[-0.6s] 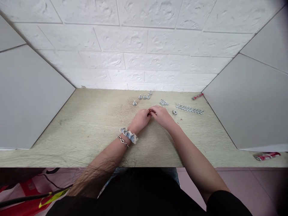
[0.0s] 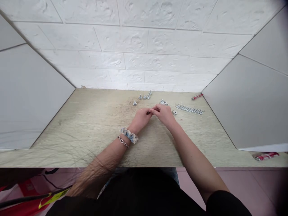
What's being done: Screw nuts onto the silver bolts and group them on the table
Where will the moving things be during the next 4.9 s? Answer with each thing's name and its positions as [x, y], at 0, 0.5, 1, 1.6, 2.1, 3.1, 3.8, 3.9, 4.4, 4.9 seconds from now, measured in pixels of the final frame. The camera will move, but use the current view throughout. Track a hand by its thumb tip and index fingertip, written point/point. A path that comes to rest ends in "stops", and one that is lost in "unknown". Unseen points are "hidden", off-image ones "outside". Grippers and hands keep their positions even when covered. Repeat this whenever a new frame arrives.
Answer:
silver bolt with nut: [149, 112] [149, 110] [150, 110] hidden hidden [151, 107] [152, 108] [152, 108] [152, 108] [147, 103]
left hand: [154, 112]/[152, 117] [153, 111]/[154, 112] [151, 111]/[153, 112] [150, 114]/[152, 116] [153, 112]/[153, 112] [150, 110]/[152, 109] [157, 113]/[158, 114] [158, 114]/[159, 115] [155, 109]/[155, 112] [152, 106]/[150, 104]
right hand: [150, 110]/[152, 113] [152, 109]/[148, 109] [152, 110]/[148, 109] [152, 112]/[149, 115] [151, 110]/[151, 111] [151, 110]/[149, 108] [154, 105]/[153, 103] [157, 104]/[154, 100] [154, 104]/[148, 97] [162, 100]/[151, 103]

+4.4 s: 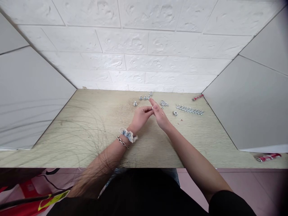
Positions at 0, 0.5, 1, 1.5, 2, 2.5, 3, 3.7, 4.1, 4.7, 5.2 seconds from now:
silver bolt with nut: [153, 108] [147, 104] [147, 104] [150, 107] [148, 105] [150, 106] [148, 104] [150, 108] [151, 109] [150, 108] [151, 106]
left hand: [156, 110]/[156, 113] [152, 106]/[150, 104] [152, 106]/[147, 100] [154, 108]/[150, 100] [152, 106]/[145, 97] [154, 108]/[150, 99] [151, 107]/[148, 99] [153, 110]/[153, 106] [154, 112]/[155, 108] [153, 111]/[155, 108] [151, 108]/[151, 106]
right hand: [154, 105]/[149, 98] [162, 101]/[152, 104] [166, 100]/[159, 112] [152, 106]/[146, 101] [161, 101]/[153, 107] [155, 103]/[147, 103] [151, 108]/[150, 103] [152, 109]/[151, 108] [153, 108]/[153, 110] [152, 107]/[152, 109] [154, 109]/[149, 106]

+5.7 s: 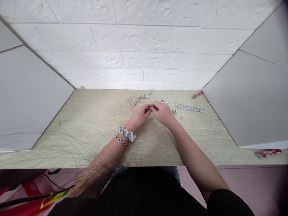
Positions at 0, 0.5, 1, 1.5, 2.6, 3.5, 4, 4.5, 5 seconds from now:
silver bolt with nut: [148, 108] [151, 113] [152, 113] [150, 111] [149, 109] stops
left hand: [151, 110]/[153, 108] [152, 115]/[154, 115] [151, 116]/[154, 116] [151, 114]/[153, 112] [151, 112]/[152, 112] [151, 111]/[151, 112] [150, 112]/[151, 113] [149, 111]/[152, 107] [151, 112]/[154, 110]
right hand: [152, 108]/[149, 109] [154, 113]/[152, 117] [155, 115]/[152, 116] [153, 112]/[151, 113] [152, 107]/[152, 114] [152, 109]/[152, 110] [151, 109]/[152, 112] [152, 111]/[149, 110] [151, 110]/[149, 111]

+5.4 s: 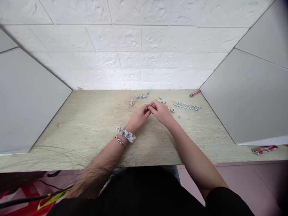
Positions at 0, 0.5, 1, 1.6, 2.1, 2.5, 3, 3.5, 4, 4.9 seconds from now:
left hand: [151, 111]/[153, 108] [149, 108]/[151, 106] [150, 110]/[151, 107] [150, 110]/[152, 108] [149, 112]/[151, 113] [150, 111]/[151, 110] [150, 110]/[151, 108] [149, 110]/[150, 108] [150, 110]/[150, 111] [148, 113]/[148, 116]
right hand: [150, 107]/[150, 108] [150, 105]/[151, 108] [151, 108]/[152, 111] [151, 108]/[152, 111] [151, 110]/[150, 112] [150, 108]/[152, 111] [150, 108]/[151, 111] [151, 109]/[150, 110] [149, 107]/[152, 112] [150, 112]/[149, 115]

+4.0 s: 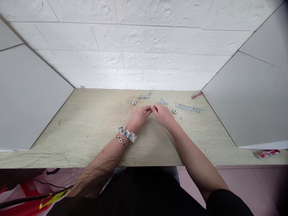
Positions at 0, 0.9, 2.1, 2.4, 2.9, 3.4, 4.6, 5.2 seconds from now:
left hand: [152, 110]/[152, 111] [150, 114]/[150, 116] [150, 115]/[149, 118] [150, 116]/[150, 118] [151, 116]/[150, 117] [152, 117]/[150, 119] [151, 116]/[150, 117] [153, 112]/[154, 111]
right hand: [152, 107]/[154, 113] [152, 112]/[151, 115] [150, 111]/[153, 115] [151, 112]/[152, 116] [153, 114]/[152, 115] [153, 113]/[155, 116] [152, 114]/[152, 115] [154, 109]/[152, 111]

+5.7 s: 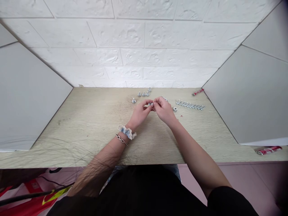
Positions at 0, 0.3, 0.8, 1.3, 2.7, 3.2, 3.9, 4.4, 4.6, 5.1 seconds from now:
left hand: [153, 106]/[154, 103] [151, 102]/[152, 106] [148, 102]/[148, 109] [148, 102]/[147, 109] [147, 102]/[146, 109] [146, 101]/[146, 110] [146, 102]/[145, 110] [146, 102]/[144, 110] [146, 102]/[146, 110] [147, 102]/[146, 111]
right hand: [155, 104]/[153, 104] [153, 105]/[152, 104] [151, 102]/[154, 113] [150, 103]/[152, 112] [149, 104]/[152, 112] [149, 106]/[149, 110] [150, 105]/[151, 111] [148, 107]/[151, 111] [150, 111]/[150, 108] [149, 104]/[150, 113]

